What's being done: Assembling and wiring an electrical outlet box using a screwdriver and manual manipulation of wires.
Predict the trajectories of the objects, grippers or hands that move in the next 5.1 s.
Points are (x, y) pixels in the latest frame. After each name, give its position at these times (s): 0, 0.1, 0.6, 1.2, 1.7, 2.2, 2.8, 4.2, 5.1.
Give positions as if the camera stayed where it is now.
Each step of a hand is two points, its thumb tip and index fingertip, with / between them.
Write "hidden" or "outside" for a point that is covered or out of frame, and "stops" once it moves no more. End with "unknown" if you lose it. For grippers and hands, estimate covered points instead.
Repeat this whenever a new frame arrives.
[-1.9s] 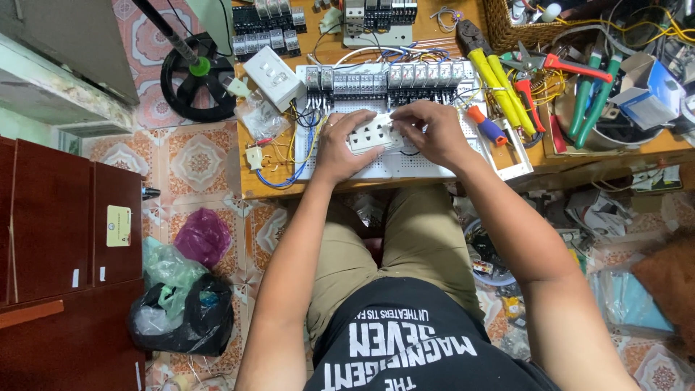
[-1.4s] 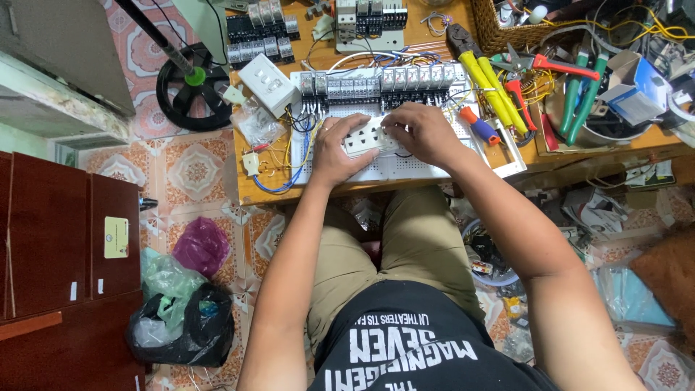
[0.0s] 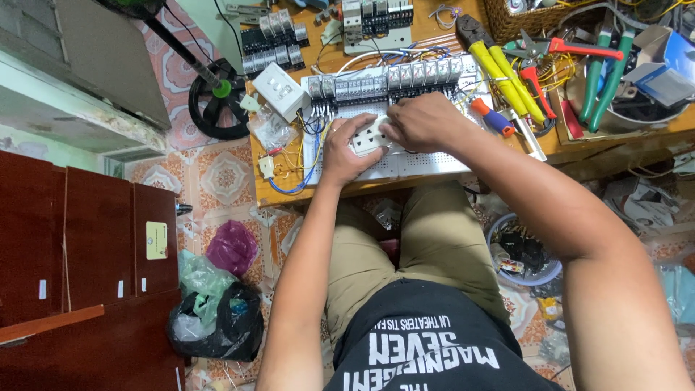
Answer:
orange and blue screwdriver: (490, 115) (490, 115) (490, 115) (490, 115) (490, 115) (490, 115) (490, 115) (485, 112) (473, 241)
white three-socket outlet box: (371, 136) (372, 135) (376, 132) (373, 134) (358, 143) (358, 146) (361, 141) (379, 135) (386, 131)
left hand: (384, 152)/(375, 119) (385, 152)/(376, 117) (388, 151)/(369, 112) (380, 150)/(362, 110) (381, 148)/(345, 100) (381, 148)/(336, 98) (376, 145)/(334, 93) (377, 152)/(364, 113) (444, 212)/(441, 206)
right hand: (383, 121)/(404, 125) (390, 122)/(402, 125) (460, 135)/(466, 134) (403, 131)/(404, 130) (357, 135)/(351, 120) (359, 142)/(351, 131) (353, 137)/(365, 129) (496, 121)/(504, 104) (453, 243)/(448, 215)

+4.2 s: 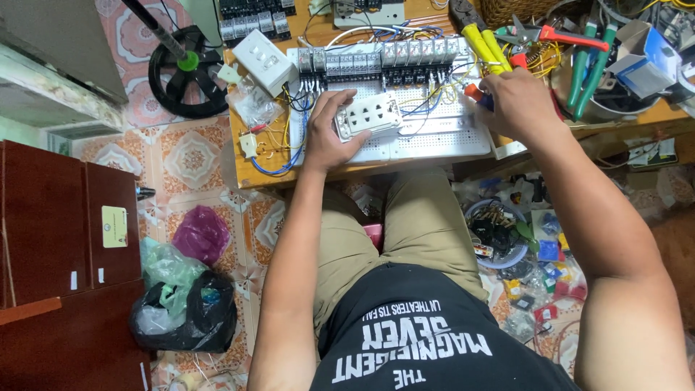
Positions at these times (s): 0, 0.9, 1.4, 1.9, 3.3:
orange and blue screwdriver: (478, 96) (478, 226) (483, 245) (474, 210) (439, 244)
left hand: (367, 133)/(356, 92) (435, 197)/(431, 190) (429, 219)/(424, 219) (396, 187)/(399, 190) (393, 232)/(392, 237)
right hand: (484, 107)/(493, 89) (442, 228)/(438, 199) (436, 246)/(426, 227) (417, 212)/(407, 195) (418, 249)/(421, 242)

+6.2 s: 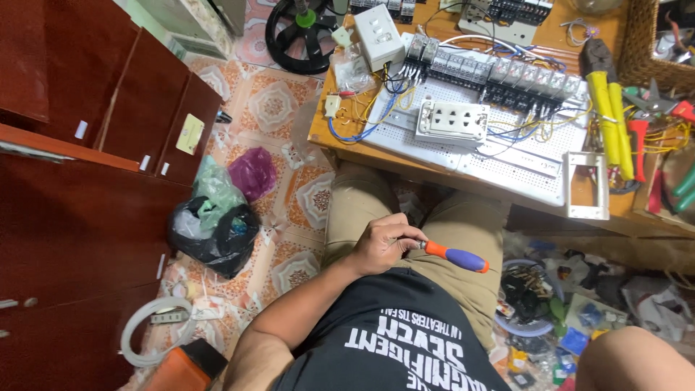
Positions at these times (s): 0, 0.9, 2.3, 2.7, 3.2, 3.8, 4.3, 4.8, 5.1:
orange and blue screwdriver: (445, 253) (483, 93) (457, 78) (443, 79) (437, 77) (440, 78) (432, 83) stops
left hand: (420, 242)/(424, 240) (443, 132)/(432, 93) (443, 129)/(427, 108) (443, 131)/(427, 104) (443, 138)/(429, 99) (442, 131)/(433, 92) (443, 132)/(434, 96) (443, 132)/(428, 103) (443, 132)/(427, 104)
right hand: (581, 343)/(582, 274) (491, 105)/(497, 81) (468, 84)/(472, 52) (450, 79)/(449, 55) (446, 72)/(440, 61) (424, 52)/(454, 57) (428, 77)/(434, 51) (425, 64)/(448, 57) (434, 71)/(435, 54)

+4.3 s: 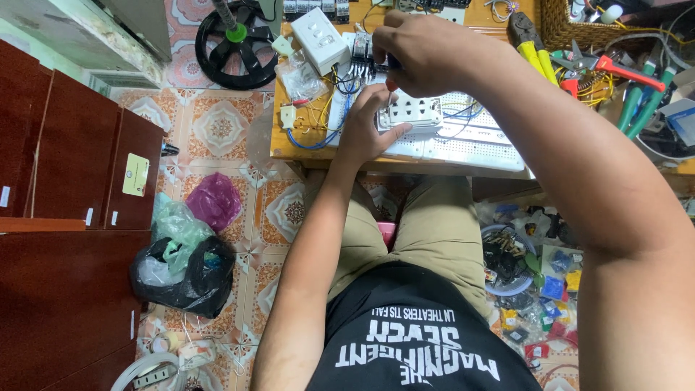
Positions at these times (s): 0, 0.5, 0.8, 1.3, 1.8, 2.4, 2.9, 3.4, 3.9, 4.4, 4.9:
orange and blue screwdriver: (392, 81) (393, 84) (395, 81) (397, 75) (396, 82) (393, 83) (390, 75) (385, 81) (387, 86) (402, 99) (513, 91)
left hand: (410, 128)/(396, 93) (409, 127)/(391, 101) (410, 127)/(390, 103) (410, 126)/(388, 101) (410, 127)/(390, 104) (410, 126)/(389, 104) (410, 127)/(388, 106) (411, 126)/(391, 95) (411, 126)/(389, 98) (410, 126)/(390, 107) (396, 122)/(392, 116)
right hand: (387, 76)/(389, 48) (382, 63)/(403, 53) (392, 69)/(391, 52) (391, 83)/(393, 61) (395, 72)/(390, 53) (388, 67)/(387, 53) (392, 80)/(387, 67) (389, 75)/(382, 56) (377, 76)/(385, 58) (402, 80)/(408, 65) (531, 84)/(533, 85)

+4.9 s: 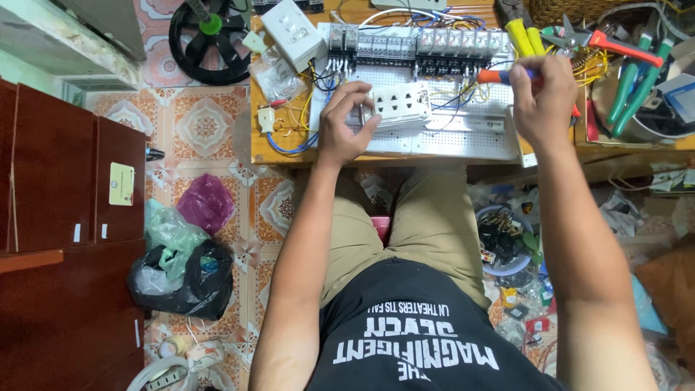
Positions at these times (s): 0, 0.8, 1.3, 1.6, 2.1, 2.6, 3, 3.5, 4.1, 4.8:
orange and blue screwdriver: (497, 76) (496, 101) stops
white three-socket outlet box: (397, 105) (396, 103) (372, 104) (380, 108) (376, 108) (374, 110) (372, 113) stops
small metal screw: (362, 114) (365, 96) (368, 84) hidden hidden hidden hidden hidden hidden hidden
left hand: (377, 118)/(371, 111) (368, 94)/(366, 98) (383, 110)/(364, 89) (396, 128)/(358, 75) stops
right hand: (516, 67)/(518, 68) (430, 96)/(433, 77) (375, 96)/(369, 84) (381, 99)/(377, 91) (379, 104)/(376, 95) (375, 104)/(376, 96) (368, 102)/(372, 92) (368, 105)/(375, 95) (373, 105)/(371, 90) (368, 107)/(375, 95)

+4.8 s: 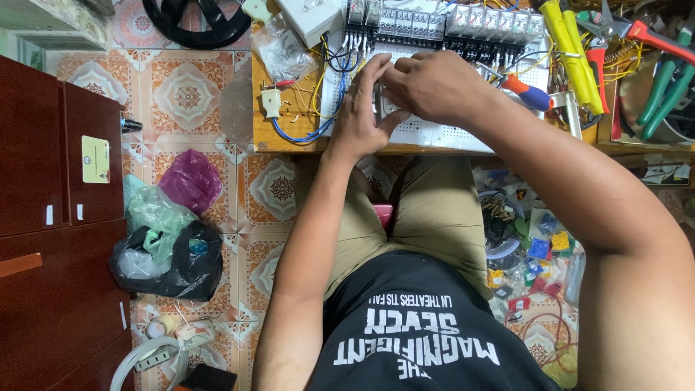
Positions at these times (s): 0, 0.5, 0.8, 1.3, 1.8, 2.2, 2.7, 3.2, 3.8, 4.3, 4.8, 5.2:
orange and blue screwdriver: (522, 90) (522, 90) (522, 90) (522, 90) (522, 90) (522, 90) (522, 90) (532, 83) (546, 72) (451, 85) (438, 77) (415, 65)
white three-socket outlet box: (390, 102) (391, 104) (392, 104) (400, 103) (395, 103) (394, 102) (394, 106) (418, 98) (424, 99) (422, 103) (424, 102) (424, 96)
left hand: (415, 114)/(382, 54) (416, 116)/(387, 63) (416, 116)/(382, 56) (417, 114)/(379, 54) (415, 116)/(379, 54) (415, 116)/(379, 54) (417, 116)/(381, 55) (412, 115)/(394, 70) (405, 110)/(398, 94) stops
right hand: (385, 92)/(393, 77) (384, 90)/(396, 81) (386, 89)/(398, 69) (398, 89)/(397, 82) (391, 89)/(395, 76) (390, 90)/(397, 78) (383, 88)/(396, 83) (417, 61)/(433, 58) (543, 85)/(553, 62) (462, 94)/(457, 71) (457, 84)/(446, 65) (409, 54)/(418, 36)

